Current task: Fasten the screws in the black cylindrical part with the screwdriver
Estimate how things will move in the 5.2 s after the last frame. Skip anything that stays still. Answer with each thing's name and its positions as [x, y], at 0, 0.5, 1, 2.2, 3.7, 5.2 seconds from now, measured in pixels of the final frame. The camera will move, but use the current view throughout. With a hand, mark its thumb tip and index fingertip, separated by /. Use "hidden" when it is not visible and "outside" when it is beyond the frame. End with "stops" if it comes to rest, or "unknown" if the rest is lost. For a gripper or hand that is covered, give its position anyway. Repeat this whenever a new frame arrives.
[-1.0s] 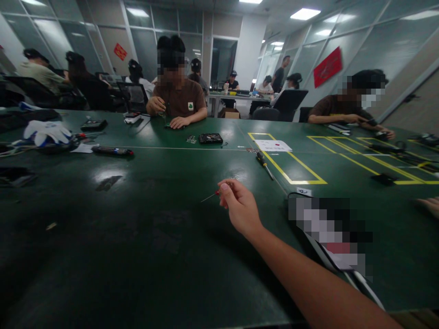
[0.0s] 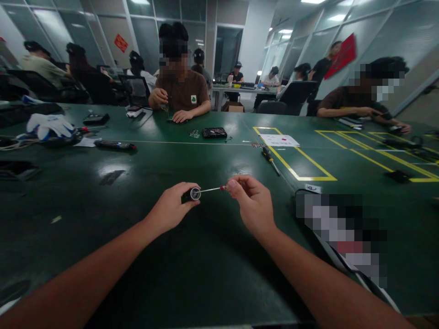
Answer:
small red-handled screwdriver: [222, 187] [219, 191] [218, 193] [216, 196] [216, 193] [217, 197]
right hand: [227, 181]/[226, 184] [223, 188]/[218, 190] [221, 191]/[216, 192] [219, 196]/[214, 194] [219, 194]/[215, 192] [224, 189]/[216, 193]

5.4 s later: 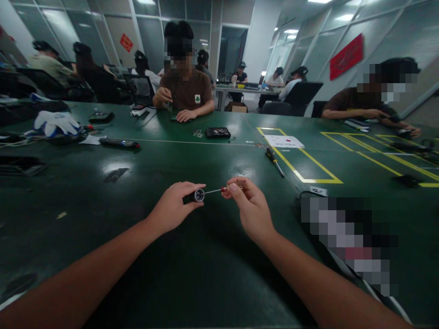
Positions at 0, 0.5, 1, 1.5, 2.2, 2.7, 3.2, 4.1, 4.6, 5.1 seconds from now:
right hand: [230, 184]/[227, 184] [239, 175]/[234, 181] [229, 183]/[225, 182] [232, 180]/[227, 182] [237, 177]/[230, 181] [234, 181]/[223, 189] [233, 178]/[227, 182] [230, 183]/[224, 183] [229, 183]/[225, 183] [238, 175]/[233, 180]

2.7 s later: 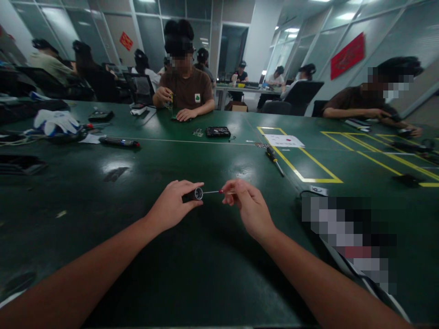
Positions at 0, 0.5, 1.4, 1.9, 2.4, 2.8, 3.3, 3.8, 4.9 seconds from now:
small red-handled screwdriver: [222, 191] [223, 188] [221, 187] [220, 187] [226, 185] [221, 187] [223, 186] [228, 184] [219, 187]
right hand: [233, 180]/[223, 188] [233, 177]/[227, 181] [230, 182]/[224, 182] [229, 183]/[224, 182] [238, 174]/[233, 179] [229, 182]/[224, 182] [233, 178]/[228, 180] [238, 175]/[232, 179] [227, 184]/[222, 183]

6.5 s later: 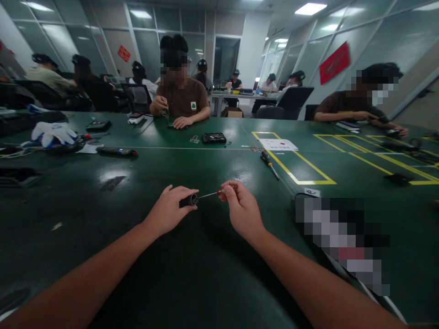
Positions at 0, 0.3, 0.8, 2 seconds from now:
small red-handled screwdriver: [219, 192] [221, 190] [219, 194] [227, 186]
left hand: [194, 206]/[200, 192] [194, 206]/[199, 192] [194, 206]/[198, 192] [204, 205]/[205, 196]
right hand: [225, 186]/[220, 188] [228, 185]/[222, 187] [224, 189]/[219, 191] [235, 181]/[229, 182]

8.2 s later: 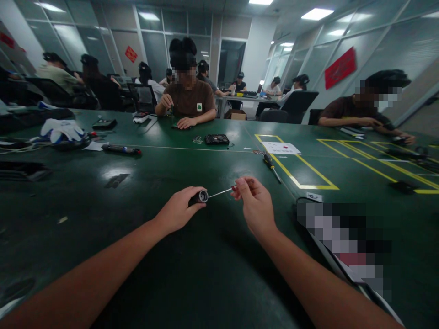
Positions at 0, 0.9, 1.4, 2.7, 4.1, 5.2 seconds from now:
small red-handled screwdriver: [232, 188] [227, 193] [225, 192] [225, 190] [222, 194] [223, 195]
right hand: [238, 178]/[236, 183] [229, 187]/[228, 190] [228, 187]/[227, 189] [235, 181]/[229, 184] [226, 191]/[222, 192] [226, 190]/[223, 193]

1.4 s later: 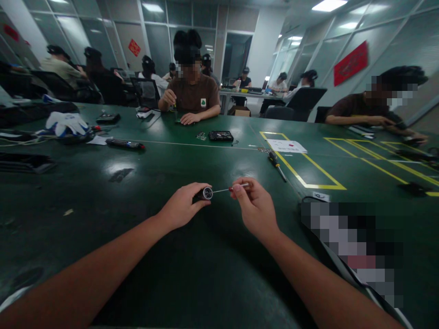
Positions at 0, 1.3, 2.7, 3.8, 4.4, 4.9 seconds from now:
black cylindrical part with silver rim: [204, 194] [203, 195] [204, 197] [203, 197] [195, 186] [195, 202]
small black insert: hidden hidden hidden [211, 198] [209, 209] [209, 209]
left hand: [208, 200]/[213, 189] [206, 200]/[212, 189] [206, 202]/[213, 190] [205, 202]/[211, 190] [200, 190]/[202, 174] [203, 206]/[204, 206]

